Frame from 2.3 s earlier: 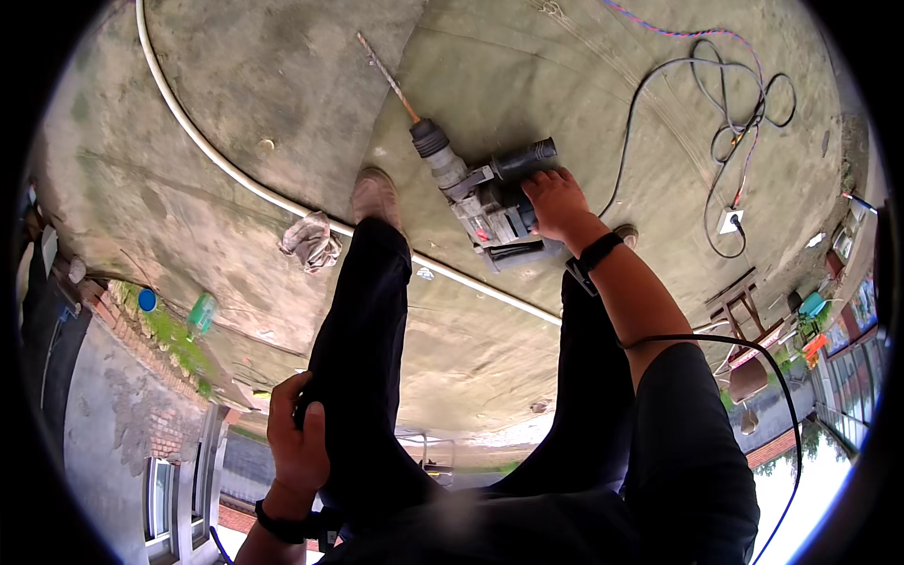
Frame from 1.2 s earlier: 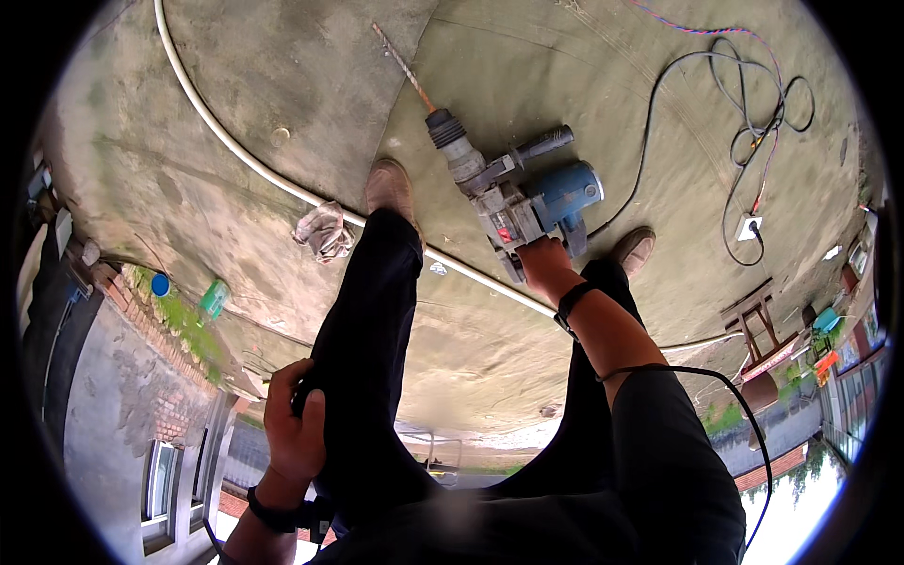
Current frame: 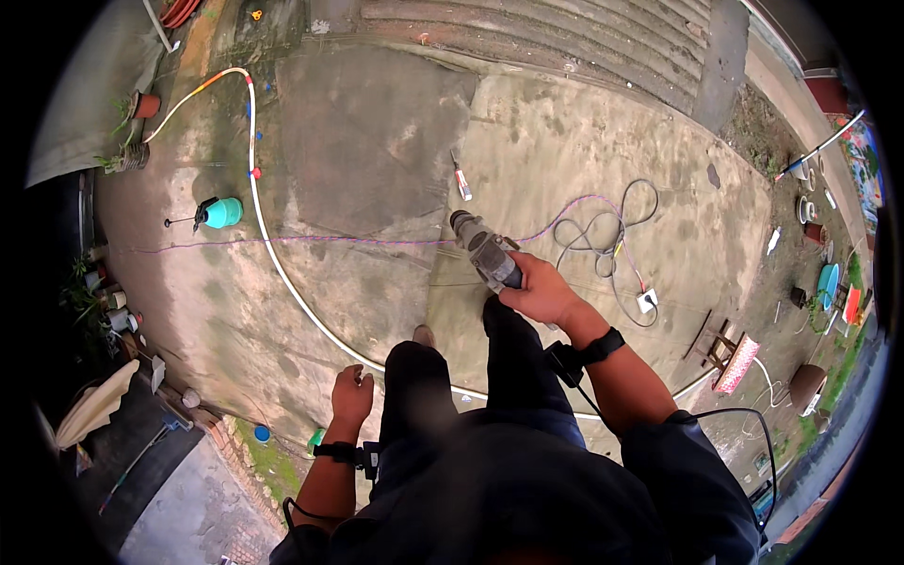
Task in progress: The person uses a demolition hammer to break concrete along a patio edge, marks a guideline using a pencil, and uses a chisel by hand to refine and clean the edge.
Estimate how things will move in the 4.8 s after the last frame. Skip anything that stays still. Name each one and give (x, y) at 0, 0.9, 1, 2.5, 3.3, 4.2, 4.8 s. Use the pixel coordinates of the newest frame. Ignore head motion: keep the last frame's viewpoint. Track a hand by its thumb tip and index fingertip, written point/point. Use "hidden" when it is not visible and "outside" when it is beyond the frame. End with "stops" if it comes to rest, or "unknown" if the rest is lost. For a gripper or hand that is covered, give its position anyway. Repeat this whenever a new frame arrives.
blue and grey corded demolition hammer: (487, 251) (600, 125) (601, 127) (600, 108) (547, 37) (524, 37) (478, 19)
left hand: (369, 377)/(358, 368) (410, 81)/(415, 68) (417, 79)/(422, 66) (452, 86)/(461, 85) (459, 85)/(465, 84) (463, 85)/(465, 86) (451, 85)/(455, 76)
right hand: (505, 294)/(499, 261) (627, 138)/(622, 138) (631, 138)/(626, 138) (648, 88)/(636, 88) (581, 10)/(575, 14) (550, 20)/(546, 19) (486, 19)/(488, 19)

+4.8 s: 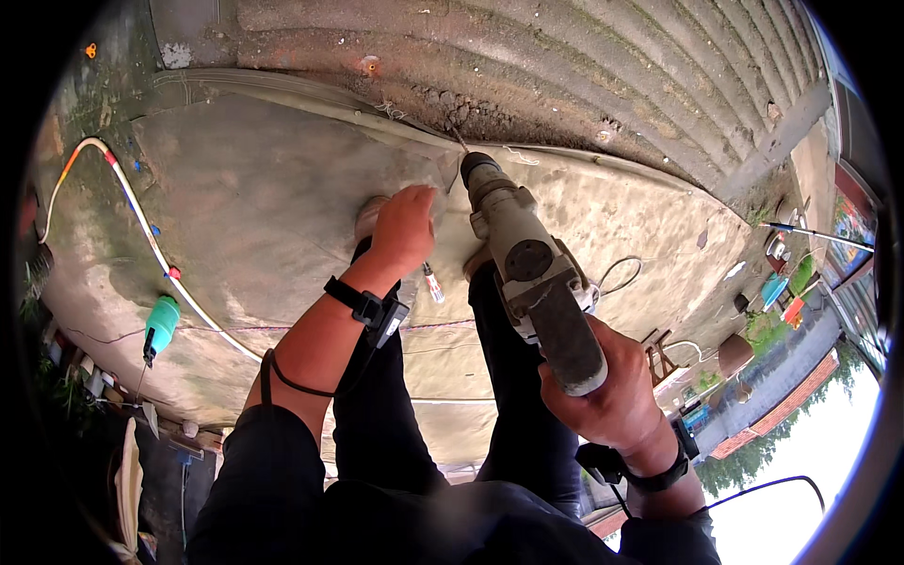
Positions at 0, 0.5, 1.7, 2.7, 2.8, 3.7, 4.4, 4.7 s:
blue and grey corded demolition hammer: (528, 261) (492, 278) (495, 268) (499, 255) (503, 253) (500, 256) (502, 250) (502, 248)
left hand: (425, 215)/(432, 190) (498, 342)/(432, 297) (506, 299)/(476, 271) (502, 276)/(493, 263) (503, 279)/(493, 266) (506, 297)/(497, 286) (501, 289)/(487, 274) (498, 285)/(485, 269)
right hand: (554, 373)/(556, 334) (460, 358)/(478, 334) (452, 357)/(482, 310) (459, 351)/(477, 311) (459, 355)/(477, 313) (469, 356)/(481, 319) (485, 347)/(492, 316) (486, 346)/(492, 315)

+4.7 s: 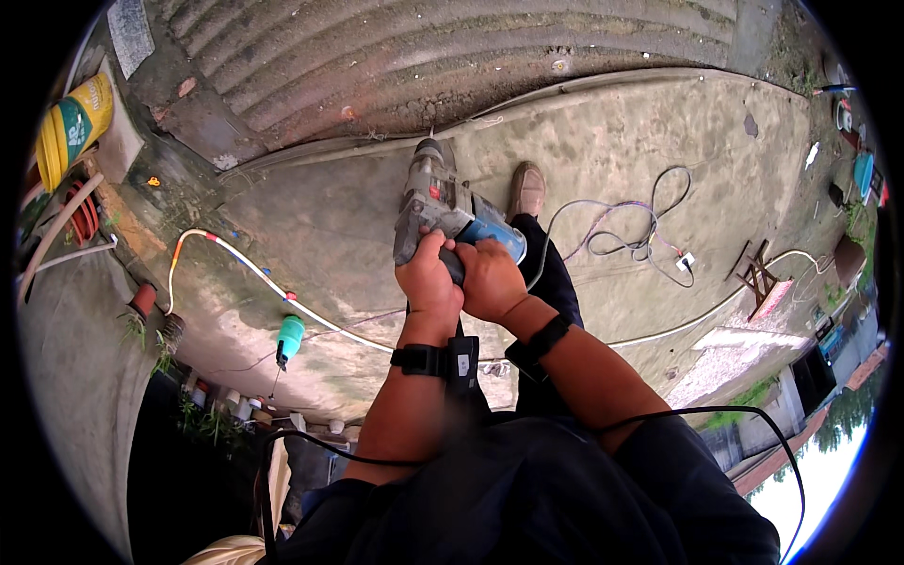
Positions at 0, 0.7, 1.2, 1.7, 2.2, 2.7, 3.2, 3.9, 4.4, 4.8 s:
blue and grey corded demolition hammer: (441, 206) (441, 203) (441, 200) (439, 199) (441, 197) (441, 195) (442, 194) (446, 190) stops
left hand: (439, 233)/(426, 225) (436, 226)/(427, 222) (434, 223)/(428, 222) (434, 220)/(427, 219) (433, 220)/(428, 218) (430, 218)/(428, 221) (428, 218)/(428, 219) stops
right hand: (458, 279)/(458, 256) (460, 272)/(458, 249) (460, 268)/(461, 248) (460, 267)/(461, 248) (460, 265)/(460, 245) (461, 262)/(463, 246) (462, 258)/(463, 244) (470, 251)/(468, 238) stops

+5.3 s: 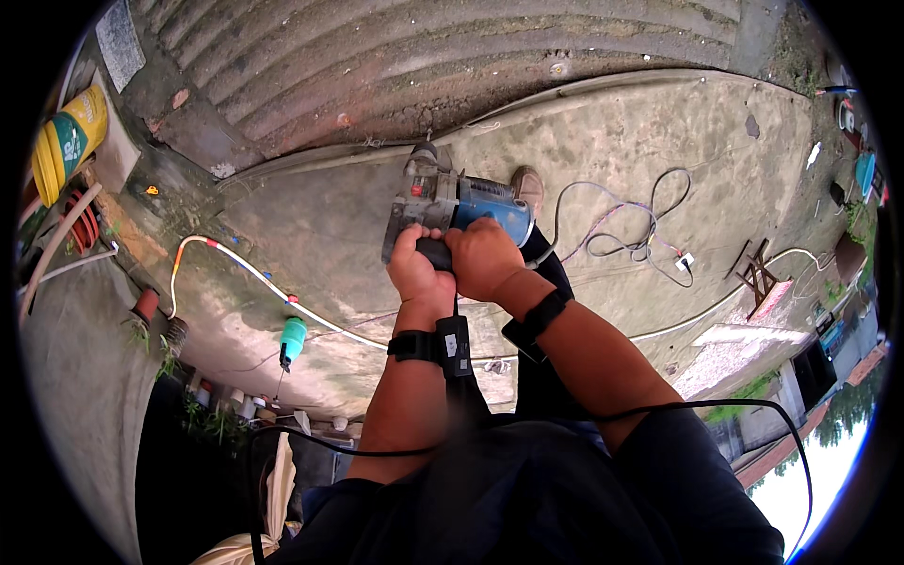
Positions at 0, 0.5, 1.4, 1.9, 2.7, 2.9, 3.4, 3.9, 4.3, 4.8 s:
blue and grey corded demolition hammer: (438, 198) (438, 196) (439, 192) (440, 189) (439, 179) (439, 176) (441, 172) (442, 174) (441, 190) (440, 206)
left hand: (416, 224)/(417, 230) (414, 223)/(415, 229) (412, 221)/(415, 226) (412, 217)/(415, 223) (412, 206)/(415, 211) (413, 203)/(416, 209) (417, 195)/(420, 199) (413, 192)/(415, 197) (411, 208)/(411, 214) unknown
right hand: (457, 262)/(458, 248) (456, 260)/(458, 247) (459, 255)/(457, 244) (460, 252)/(458, 239) (460, 238)/(458, 228) (461, 233)/(457, 223) (464, 222)/(461, 214) (462, 222)/(457, 214) (456, 252)/(451, 239) (452, 267)/(449, 254)

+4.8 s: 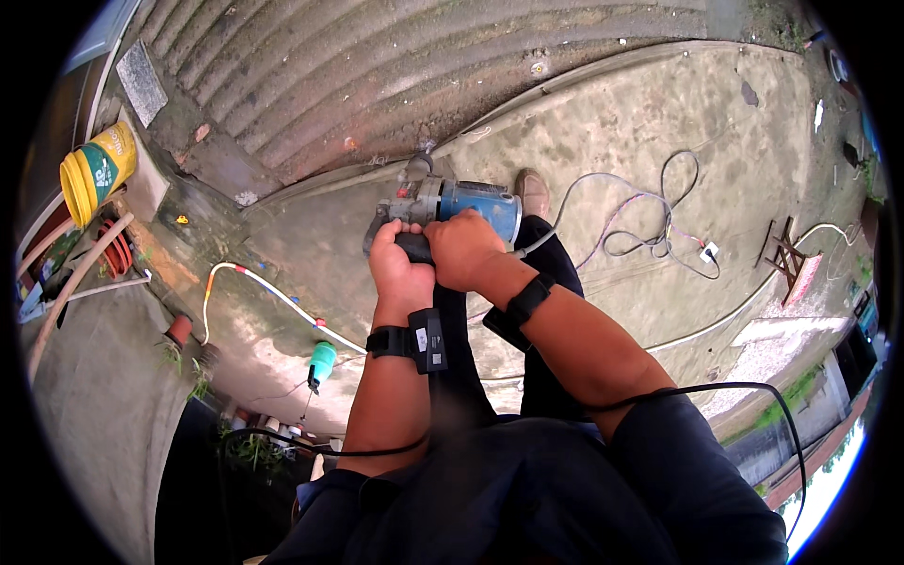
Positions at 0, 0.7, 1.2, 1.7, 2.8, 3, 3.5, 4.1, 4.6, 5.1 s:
blue and grey corded demolition hammer: (428, 202) (425, 213) (420, 245) (538, 247) (782, 241) (790, 251) (801, 249) (803, 229) (778, 179) (727, 151)
right hand: (444, 259)/(442, 248) (440, 277)/(439, 263) (439, 328)/(439, 307) (509, 342)/(536, 289) (797, 284)/(793, 269) (809, 287)/(804, 276) (818, 268)/(814, 264) (812, 239)/(808, 239) (775, 185)/(779, 187) (706, 149)/(715, 149)

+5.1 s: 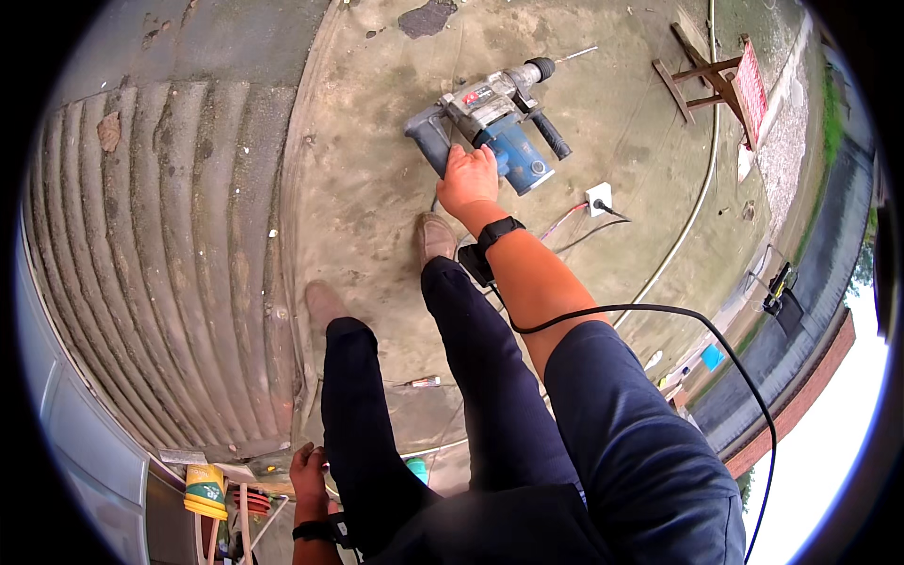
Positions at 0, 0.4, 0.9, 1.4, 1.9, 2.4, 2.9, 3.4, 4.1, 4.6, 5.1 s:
blue and grey corded demolition hammer: (487, 116) (489, 132) (487, 135) (487, 135) (487, 135) (487, 135) (487, 135) (487, 135) hidden hidden hidden
left hand: (317, 452)/(313, 444) (304, 444)/(301, 437) (292, 461)/(288, 443) (356, 513)/(347, 497) (390, 518)/(382, 509) (372, 514)/(366, 506) (378, 508)/(371, 505) (423, 458)/(419, 457) (456, 428)/(454, 429) (451, 430)/(448, 430) (448, 428)/(446, 429)
right hand: (447, 178)/(460, 156) (453, 192)/(456, 171) (484, 435)/(489, 413) (481, 499)/(486, 486) (491, 506)/(496, 497) (465, 522)/(471, 517) (489, 544)/(494, 539) (542, 398)/(544, 390) (529, 234)/(531, 228) (530, 233)/(531, 226) (535, 237)/(538, 229)

